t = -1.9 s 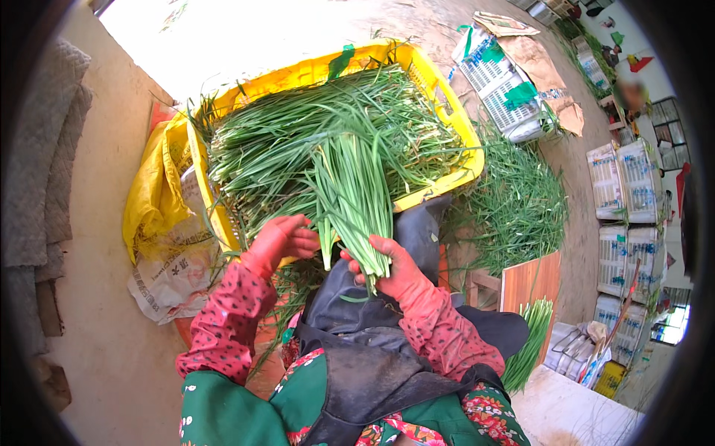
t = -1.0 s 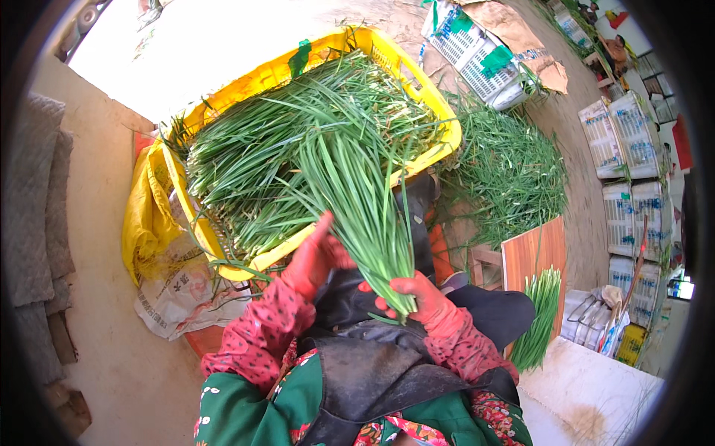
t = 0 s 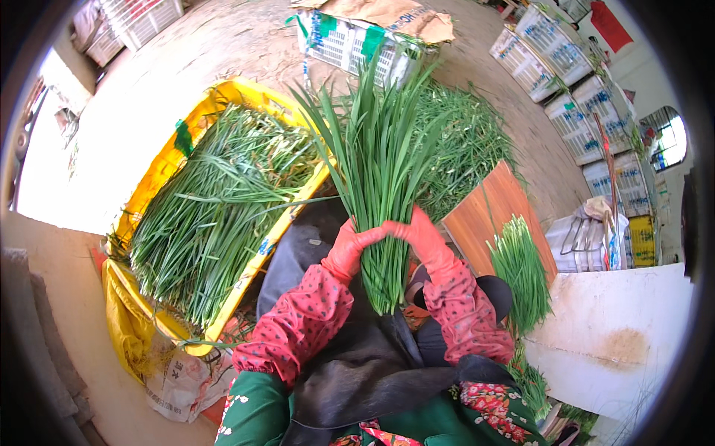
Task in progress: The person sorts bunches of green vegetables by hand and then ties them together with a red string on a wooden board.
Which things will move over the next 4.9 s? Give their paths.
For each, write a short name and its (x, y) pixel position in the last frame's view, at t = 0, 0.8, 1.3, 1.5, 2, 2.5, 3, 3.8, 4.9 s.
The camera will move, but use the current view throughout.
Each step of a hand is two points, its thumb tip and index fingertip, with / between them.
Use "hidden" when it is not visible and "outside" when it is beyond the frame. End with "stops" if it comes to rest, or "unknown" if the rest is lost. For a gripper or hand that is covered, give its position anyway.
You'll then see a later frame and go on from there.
bunch of green garlic chives: (380, 195) (395, 234) (387, 259) (395, 272) (310, 281) (300, 282) (303, 282) (301, 274) (313, 276)
left hand: (382, 231)/(385, 211) (390, 252)/(383, 236) (377, 242)/(399, 254) (392, 257)/(407, 271) (278, 349)/(279, 338) (260, 345)/(263, 331) (261, 328)/(262, 323) (249, 314)/(252, 309) (265, 314)/(265, 307)
right hand: (381, 226)/(382, 198) (391, 229)/(393, 218) (382, 254)/(384, 242) (380, 297)/(385, 276) (379, 255)/(363, 255) (368, 232)/(354, 231) (430, 251)/(417, 255) (351, 243)/(350, 247) (368, 237)/(368, 234)

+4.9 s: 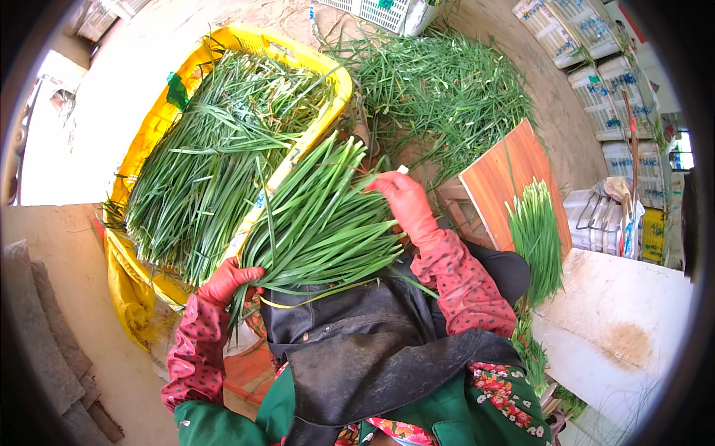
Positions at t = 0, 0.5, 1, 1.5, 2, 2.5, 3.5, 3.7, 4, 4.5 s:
bunch of green garlic chives: (315, 229) (321, 226) (325, 229) (321, 230) (319, 229) (321, 228) (322, 230) (325, 232) (331, 237) (332, 239)
left hand: (263, 272)/(264, 263) (271, 274)/(270, 264) (271, 278)/(271, 270) (268, 280)/(267, 271) (263, 285)/(265, 276) (267, 283)/(267, 278) (271, 289)/(271, 277) (275, 293)/(275, 282) stops
right hand: (377, 185)/(377, 182) (360, 176)/(373, 187) (440, 164)/(444, 149) (413, 171)/(407, 163) (401, 188)/(402, 174) (423, 175)/(416, 181) (402, 163)/(402, 160) (387, 170)/(377, 174) (381, 150)/(373, 154) (415, 139)/(409, 140)

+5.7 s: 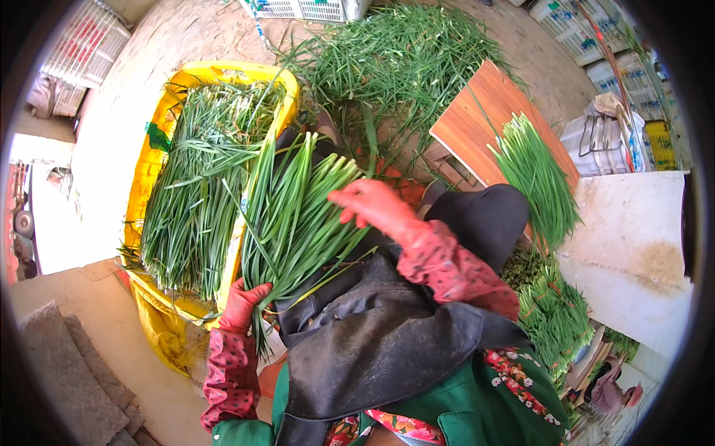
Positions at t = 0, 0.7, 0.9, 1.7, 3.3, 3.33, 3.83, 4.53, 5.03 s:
bunch of green garlic chives: (295, 223) (291, 228) (288, 229) (296, 228) (286, 239) (286, 238) (277, 194) (304, 231) (307, 237)
left hand: (267, 287)/(267, 282) (268, 289)/(269, 287) (265, 289)/(266, 287) (266, 288)/(268, 286) (253, 302)/(254, 300) (252, 301)/(253, 300) (227, 233)/(226, 220) (236, 288)/(248, 252) (241, 284)/(258, 256)
right hand: (335, 193)/(344, 204) (331, 213)/(307, 198) (326, 224)/(312, 215) (383, 187)/(391, 190) (399, 140)/(399, 141) (401, 137)/(402, 136) (377, 180)/(372, 188) (402, 158)/(390, 156) (413, 115)/(410, 124)

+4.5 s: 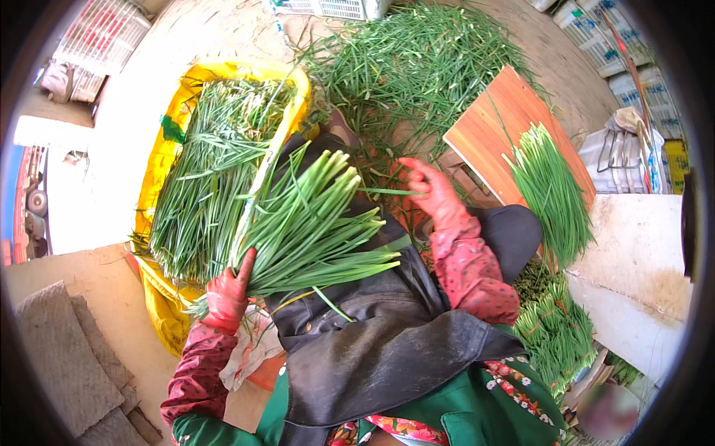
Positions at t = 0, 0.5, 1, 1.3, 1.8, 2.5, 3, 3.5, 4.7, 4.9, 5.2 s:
left hand: (237, 284)/(250, 250) (242, 280)/(260, 255) (247, 281)/(264, 254) (257, 284)/(263, 252) (252, 284)/(259, 249) (246, 291)/(241, 248) (256, 297)/(247, 251) (258, 298)/(252, 254) (258, 287)/(257, 250) stops
right hand: (411, 163)/(399, 161) (423, 120)/(421, 129) (375, 122)/(371, 123) (340, 186)/(335, 177) (331, 171)/(325, 172) (334, 180)/(330, 181) (416, 160)/(404, 174) (360, 186)/(366, 195) (370, 173)/(359, 165) (436, 114)/(432, 113) (324, 156)/(329, 162)

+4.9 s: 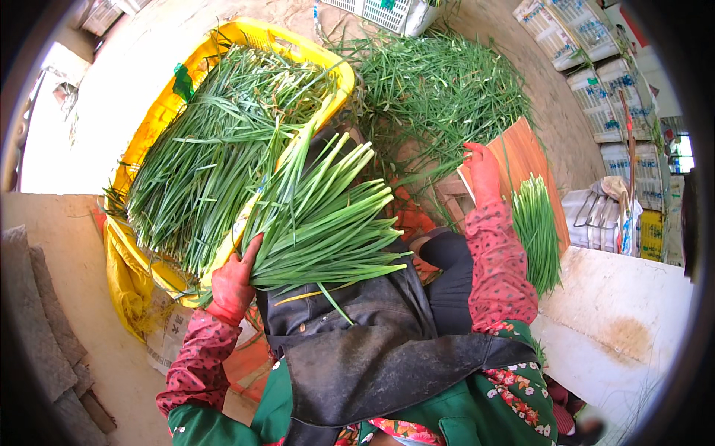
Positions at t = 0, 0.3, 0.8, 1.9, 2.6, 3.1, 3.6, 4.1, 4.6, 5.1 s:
bunch of green garlic chives: (317, 225) (312, 228) (314, 226) (310, 233) (296, 225) (293, 226) (298, 224) (297, 229) (288, 235) (302, 230)
left hand: (245, 278)/(255, 237) (244, 281)/(253, 240) (246, 279)/(258, 239) (245, 287)/(248, 243) (249, 283)/(241, 249) (250, 283)/(238, 248) (246, 284)/(239, 249) (239, 279)/(237, 245) (243, 276)/(237, 239) (241, 276)/(247, 246)
right hand: (454, 146)/(448, 143) (349, 159)/(349, 166) (438, 139)/(436, 137) (452, 165)/(432, 171) (376, 203)/(372, 200) (363, 239)/(364, 233) (422, 202)/(424, 207) (434, 166)/(424, 167) (339, 208)/(345, 203) (390, 182)/(389, 184)

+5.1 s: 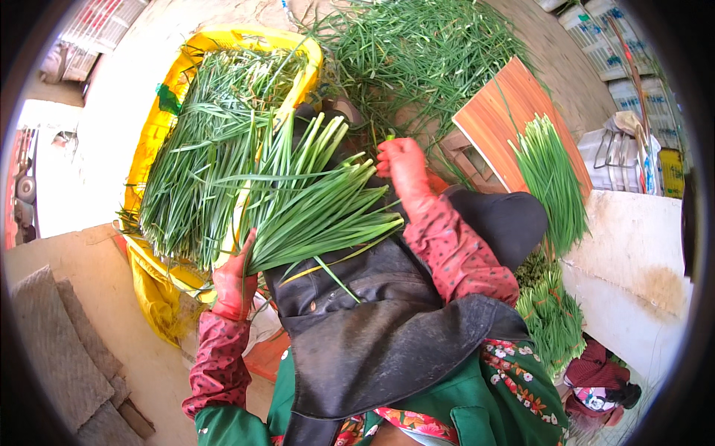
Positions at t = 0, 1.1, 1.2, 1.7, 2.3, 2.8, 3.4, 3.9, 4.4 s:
bunch of green garlic chives: (307, 206) (303, 206) (306, 207) (304, 207) (309, 206) (307, 206) (294, 199) (296, 196) (294, 204)
left hand: (254, 261)/(254, 230) (253, 265)/(252, 235) (254, 264)/(253, 233) (255, 262)/(254, 234) (252, 261)/(252, 234) (249, 262)/(247, 230) (226, 233)/(229, 204) (237, 233)/(233, 204) (241, 239)/(232, 205)
right hand: (389, 143)/(389, 145) (347, 153)/(346, 155) (366, 138)/(364, 142) (341, 150)/(348, 161) (363, 154)/(366, 149) (409, 172)/(405, 174) (393, 203)/(390, 203) (347, 177)/(336, 149) (358, 162)/(355, 154)

